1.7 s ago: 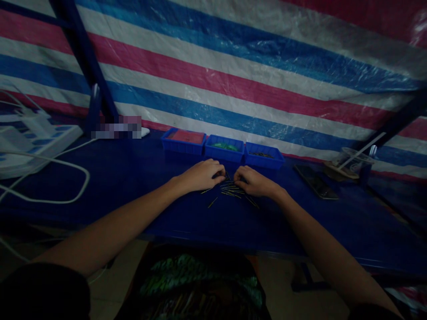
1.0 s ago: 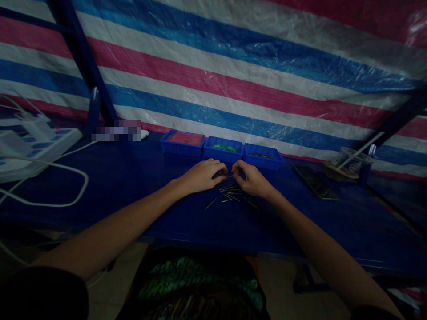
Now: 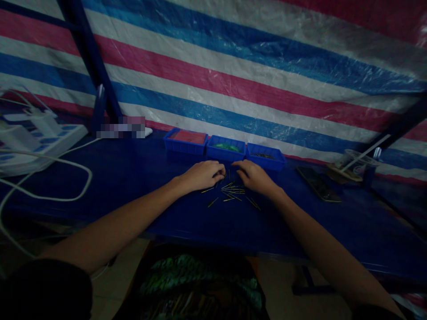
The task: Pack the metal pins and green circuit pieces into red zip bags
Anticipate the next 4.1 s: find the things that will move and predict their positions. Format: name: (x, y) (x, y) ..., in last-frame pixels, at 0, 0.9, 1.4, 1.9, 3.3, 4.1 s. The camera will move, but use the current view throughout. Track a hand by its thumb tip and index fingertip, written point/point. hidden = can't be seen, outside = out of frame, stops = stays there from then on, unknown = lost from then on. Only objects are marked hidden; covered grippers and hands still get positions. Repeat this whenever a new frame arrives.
pile of metal pins: (233, 192) (233, 192) (233, 192) (233, 192) (233, 192) (217, 183)
thin metal pin: hidden (231, 169) (262, 154) hidden hidden hidden
left hand: (222, 176)/(223, 177) (226, 170)/(224, 175) (227, 174)/(227, 177) (224, 174)/(226, 179) (222, 195)/(227, 172) (216, 157)/(217, 156)
right hand: (240, 170)/(234, 165) (234, 173)/(233, 173) (265, 153)/(268, 150) (243, 183)/(241, 186) (255, 157)/(261, 149) (207, 200)/(212, 168)

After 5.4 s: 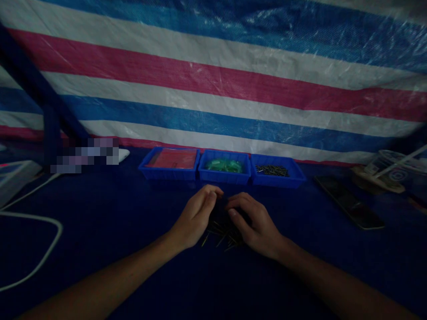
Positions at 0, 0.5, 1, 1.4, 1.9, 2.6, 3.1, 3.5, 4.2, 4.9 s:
pile of metal pins: (223, 233) (221, 231) (229, 231) (226, 224) (229, 221) (236, 229) (232, 225) (231, 225) (232, 228) (242, 222)
left hand: (214, 191)/(223, 198) (221, 198)/(227, 207) (227, 244)/(217, 241) (219, 233)/(218, 240) (224, 225)/(223, 236) (226, 242)/(226, 249) (219, 224)/(228, 226) (223, 222)/(224, 227) (222, 271)/(226, 214) (242, 222)/(244, 212)
right hand: (231, 216)/(226, 217) (234, 237)/(230, 238) (239, 222)/(230, 221) (233, 235)/(227, 230) (233, 230)/(230, 229) (256, 206)/(254, 198) (242, 225)/(238, 226) (239, 225)/(239, 227) (249, 271)/(238, 198) (243, 218)/(240, 198)

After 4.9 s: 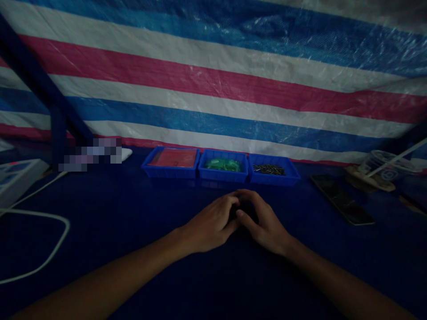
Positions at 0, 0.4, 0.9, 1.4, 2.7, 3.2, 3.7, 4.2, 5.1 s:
pile of metal pins: (238, 216) (227, 222) (229, 227) stops
thin metal pin: hidden hidden hidden hidden (215, 205) (217, 190) (281, 168) hidden hidden
thin metal pin: hidden hidden hidden hidden hidden hidden (200, 219) (214, 200) (217, 198)
left hand: (238, 216)/(240, 207) (227, 194)/(230, 193) (232, 208)/(233, 208) (228, 201)/(227, 212) (207, 204)/(208, 207) (212, 194)/(211, 196) (199, 214)/(202, 206) (208, 203)/(206, 206) (214, 199)/(210, 206)
right hand: (239, 212)/(236, 194) (241, 214)/(239, 214) (248, 199)/(248, 208) (251, 200)/(248, 204) (227, 211)/(224, 201) (223, 189)/(224, 192) (289, 160)/(283, 161) (220, 207)/(218, 194) (220, 206)/(220, 201)

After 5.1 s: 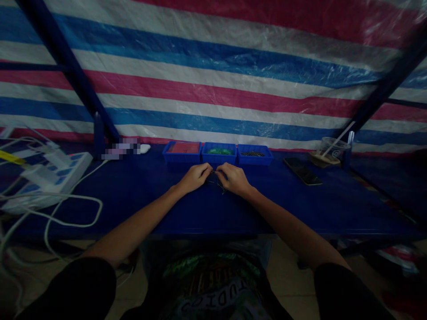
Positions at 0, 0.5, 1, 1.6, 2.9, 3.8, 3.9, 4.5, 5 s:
thin metal pin: (214, 171) (246, 154) hidden hidden hidden hidden hidden hidden hidden
thin metal pin: (209, 178) (209, 178) (219, 168) (226, 161) hidden hidden hidden hidden hidden
thin metal pin: hidden hidden hidden hidden (216, 172) (245, 154) hidden hidden hidden
thin metal pin: hidden hidden hidden hidden hidden (219, 182) (219, 180) (217, 170) (247, 154)
left hand: (212, 169)/(210, 176) (209, 175)/(208, 178) (219, 166)/(218, 169) (216, 171)/(217, 174) (212, 171)/(213, 175) (215, 179)/(216, 180) (215, 177)/(215, 179) (214, 169)/(215, 171) (211, 184)/(213, 183)
right hand: (216, 173)/(217, 172) (243, 157)/(245, 153) (222, 170)/(224, 172) (230, 160)/(230, 162) (220, 175)/(220, 175) (244, 156)/(245, 153) (235, 162)/(235, 160) (221, 172)/(220, 174) (246, 153)/(250, 148)

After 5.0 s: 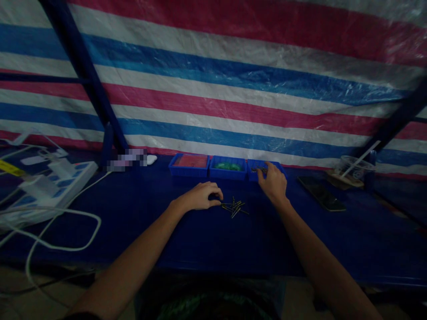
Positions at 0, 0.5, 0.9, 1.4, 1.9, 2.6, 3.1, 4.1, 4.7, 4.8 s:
thin metal pin: (225, 204) (224, 192) (225, 189) (227, 185) (260, 169) hidden hidden hidden hidden hidden
thin metal pin: hidden hidden hidden hidden hidden hidden (223, 218) (223, 218) (224, 194) (225, 193)
left hand: (220, 203)/(221, 201) (221, 197)/(221, 198) (222, 189)/(220, 193) (224, 184)/(224, 189) (223, 207)/(223, 203) (222, 188)/(219, 194) (224, 185)/(224, 188) (217, 222)/(218, 214) (222, 194)/(221, 196) (222, 191)/(220, 194)
right hand: (259, 169)/(262, 164) (227, 195)/(226, 194) (230, 192)/(230, 192) (230, 188)/(229, 189) (262, 169)/(266, 164) (226, 195)/(226, 193) (229, 190)/(228, 189) (234, 185)/(235, 182) (228, 193)/(227, 190) (228, 193)/(228, 192)

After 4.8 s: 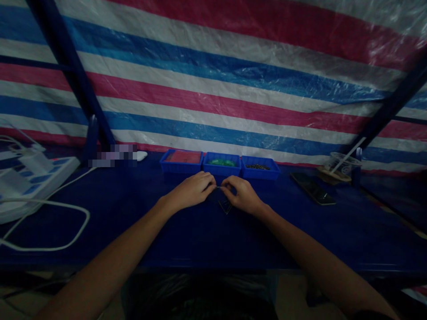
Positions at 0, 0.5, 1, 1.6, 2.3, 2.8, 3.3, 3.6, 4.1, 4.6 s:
thin metal pin: (218, 217) (218, 217) (219, 213) (223, 185) (255, 165) hidden hidden hidden hidden hidden
thin metal pin: hidden hidden hidden hidden (226, 195) (222, 181) (226, 178) (260, 165) hidden hidden
left hand: (216, 187)/(215, 190) (218, 183)/(218, 184) (217, 218)/(217, 215) (217, 183)/(221, 184) (223, 192)/(223, 194) (219, 179)/(218, 185) (223, 182)/(222, 184) (233, 209)/(231, 207) (221, 200)/(222, 203) (220, 180)/(223, 180)
right hand: (223, 189)/(222, 188) (226, 184)/(225, 186) (244, 171)/(245, 167) (224, 190)/(224, 190) (256, 166)/(257, 163) (225, 186)/(225, 185) (232, 178)/(232, 180) (259, 164)/(262, 161) (226, 186)/(225, 183) (226, 185)/(225, 185)

